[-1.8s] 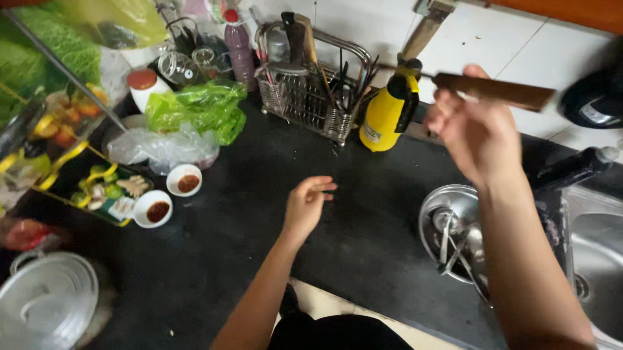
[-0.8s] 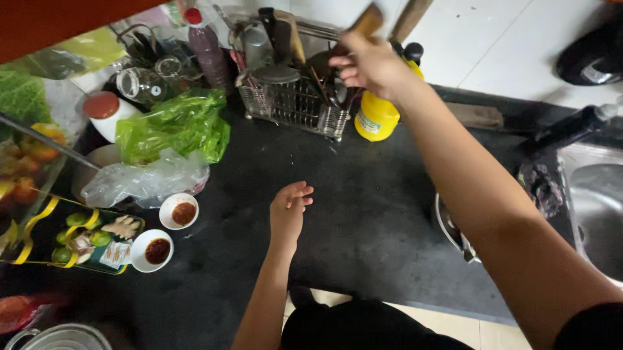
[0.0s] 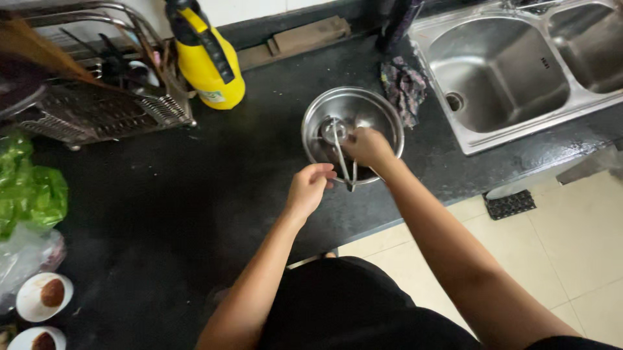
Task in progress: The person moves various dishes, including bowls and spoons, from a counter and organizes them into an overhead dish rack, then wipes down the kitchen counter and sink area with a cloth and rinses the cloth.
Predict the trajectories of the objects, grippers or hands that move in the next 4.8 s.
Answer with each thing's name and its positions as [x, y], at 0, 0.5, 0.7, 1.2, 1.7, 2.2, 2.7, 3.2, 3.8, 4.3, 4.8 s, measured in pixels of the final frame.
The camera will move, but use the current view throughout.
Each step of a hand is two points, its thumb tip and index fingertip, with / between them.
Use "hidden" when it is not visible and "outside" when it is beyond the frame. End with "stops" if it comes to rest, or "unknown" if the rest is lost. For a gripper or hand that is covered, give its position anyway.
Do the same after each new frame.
slotted metal tongs: [345, 157] [308, 139] [232, 167] outside outside hidden hidden hidden hidden hidden hidden
small steel ladle: [333, 131] [333, 131] [333, 131] [333, 131] [333, 131] [333, 131] [317, 139] [230, 164] outside outside outside
left hand: [322, 177]/[330, 167] [326, 182]/[316, 142] [270, 184]/[249, 149] [55, 203]/[25, 195] outside [27, 96]/outside [250, 177]/[246, 162] [224, 168]/[235, 167] outside outside outside
right hand: [341, 145]/[353, 137] [323, 139]/[317, 142] [268, 137]/[262, 144] [141, 179]/[146, 183] [162, 169]/[165, 168] [229, 154]/[230, 150] [339, 162]/[340, 161] [293, 190]/[276, 174] [188, 218]/[177, 201] [225, 208]/[221, 189] [225, 210]/[221, 192]

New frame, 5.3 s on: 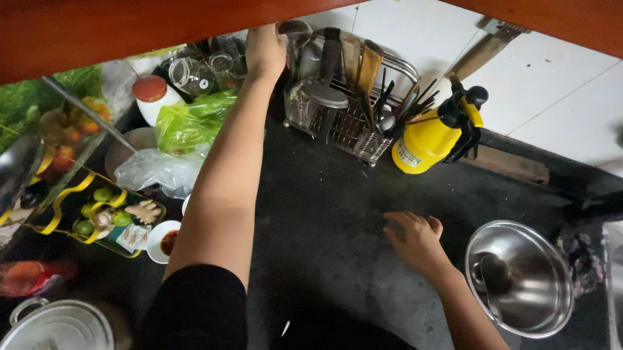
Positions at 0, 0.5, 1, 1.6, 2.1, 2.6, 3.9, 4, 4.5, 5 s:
small steel ladle: [292, 32] [295, 46] hidden hidden hidden hidden hidden hidden hidden hidden
large steel serving spoon: [490, 278] [490, 278] [490, 275] [491, 272] [438, 238] [372, 97] hidden hidden hidden hidden
steel bowl with purple base: [519, 278] [519, 278] [519, 278] [519, 278] [519, 278] [519, 278] outside outside outside outside
left hand: [279, 31]/[275, 16] [282, 47]/[282, 34] [295, 121]/[289, 111] [426, 248]/[430, 247] [435, 219]/[422, 215] [403, 118]/[419, 106] outside outside outside outside
right hand: [387, 232]/[386, 216] [381, 238]/[383, 222] [468, 252]/[477, 246] [495, 297]/[486, 291] [467, 297]/[464, 270] [455, 285]/[465, 261] outside outside outside outside

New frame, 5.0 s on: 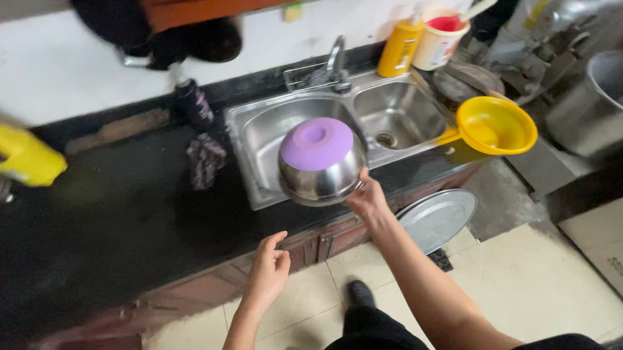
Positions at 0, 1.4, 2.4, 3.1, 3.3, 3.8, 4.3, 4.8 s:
steel bowl with purple base: [321, 160] [511, 92] stops
dark patterned cloth: [205, 159] [205, 159] [204, 143] [56, 181] [94, 123] [217, 119] [217, 144] [246, 85]
left hand: [286, 254]/[283, 233] [323, 221]/[318, 211] [121, 241]/[77, 245] [111, 257]/[54, 267] [107, 256]/[50, 267] [115, 260]/[55, 275] [162, 243]/[116, 239] [191, 234]/[136, 227]
right hand: [365, 168]/[356, 164] [417, 143]/[428, 122] [193, 145]/[188, 127] [43, 195]/[32, 185] [82, 130]/[80, 118] [209, 126]/[208, 115] [207, 159]/[204, 143] [227, 85]/[226, 74]

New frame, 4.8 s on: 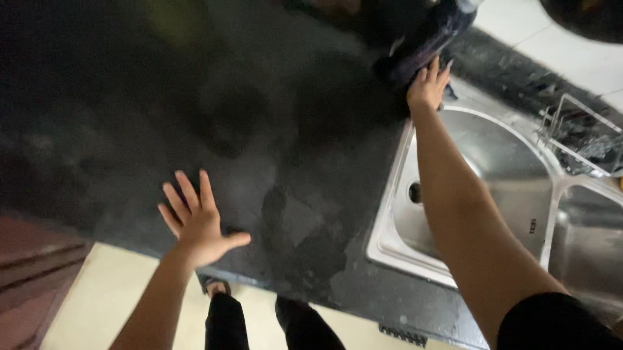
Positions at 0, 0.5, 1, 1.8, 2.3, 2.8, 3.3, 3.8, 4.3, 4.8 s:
dark patterned cloth: [438, 86] [361, 165] [306, 281] [561, 339] [514, 342] [415, 299] [387, 270] [516, 253] [555, 184] [547, 186]
chrome faucet with lever: [608, 216] [608, 216] [608, 216] [608, 216] [608, 216] [608, 216] [608, 216] [608, 216] [602, 155] [608, 146]
left hand: [249, 240]/[199, 174] [255, 224]/[206, 159] [221, 210]/[193, 186] [372, 286]/[316, 243] [367, 305]/[325, 246] [377, 313]/[332, 251] [370, 304]/[324, 243] [368, 309]/[325, 248] [536, 252]/[509, 224] [540, 182]/[521, 175]
right hand: [422, 68]/[435, 54] [345, 180]/[349, 156] [283, 288]/[274, 261] [534, 328]/[556, 321] [483, 349]/[485, 325] [392, 305]/[380, 283] [381, 279]/[371, 264] [540, 241]/[523, 232] [584, 155]/[570, 156] [534, 160]/[522, 162]

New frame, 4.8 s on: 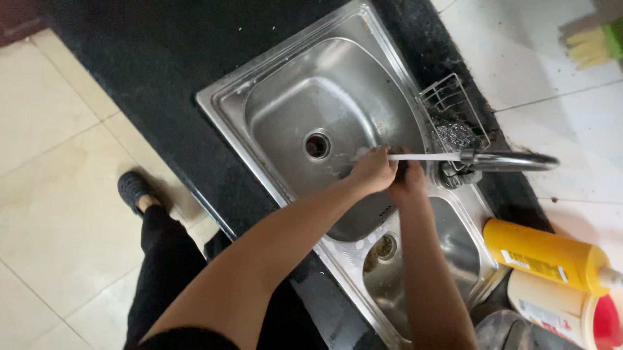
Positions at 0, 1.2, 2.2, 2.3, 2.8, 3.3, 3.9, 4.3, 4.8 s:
dark patterned cloth: [397, 169] [367, 146] [369, 150] [357, 142] [382, 151] [366, 139] [365, 146] [360, 149] [386, 164]
left hand: [392, 160]/[385, 152] [346, 137]/[355, 166] [371, 125]/[383, 138] [366, 127]/[382, 140] [380, 124]/[392, 136] [374, 119]/[372, 121] [362, 129]/[374, 135] [353, 134]/[359, 153] [382, 138]/[392, 165]
right hand: [408, 150]/[397, 148] [390, 131]/[382, 137] [379, 140]/[383, 143] [374, 137]/[376, 137] [404, 127]/[405, 116] [360, 162]/[362, 147] [352, 141]/[363, 141] [358, 149]/[364, 140] [400, 127]/[395, 132]

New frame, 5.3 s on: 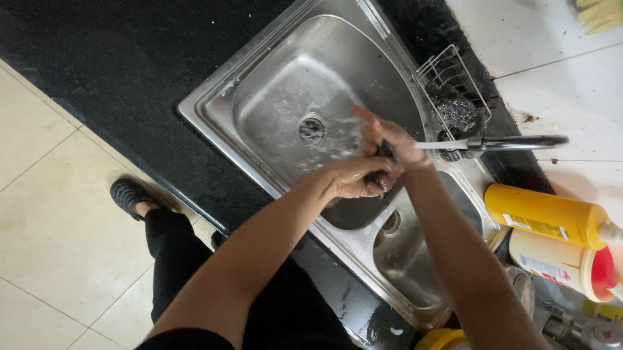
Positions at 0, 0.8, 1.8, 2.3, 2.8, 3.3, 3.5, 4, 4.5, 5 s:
dark patterned cloth: [381, 163] [379, 123] [363, 188] [328, 183] [312, 210] [311, 207] [296, 199] [284, 214] [306, 222] [312, 244]
chrome faucet with lever: [469, 148] [463, 147] [407, 178] stops
left hand: [396, 170]/[398, 173] [410, 131]/[407, 139] [379, 183]/[369, 189] [321, 183]/[322, 179] [318, 211]/[314, 190] [310, 211]/[321, 194] [294, 192]/[310, 189] [272, 138]/[286, 145] [283, 190]/[274, 175] [280, 223]/[286, 193]
right hand: [388, 118]/[363, 108] [449, 159]/[456, 155] [362, 139]/[335, 128] [347, 157]/[343, 157] [337, 217]/[333, 210] [285, 232]/[313, 208] [275, 234]/[319, 195] [323, 250]/[332, 215] [359, 265]/[365, 239] [331, 307]/[331, 288]

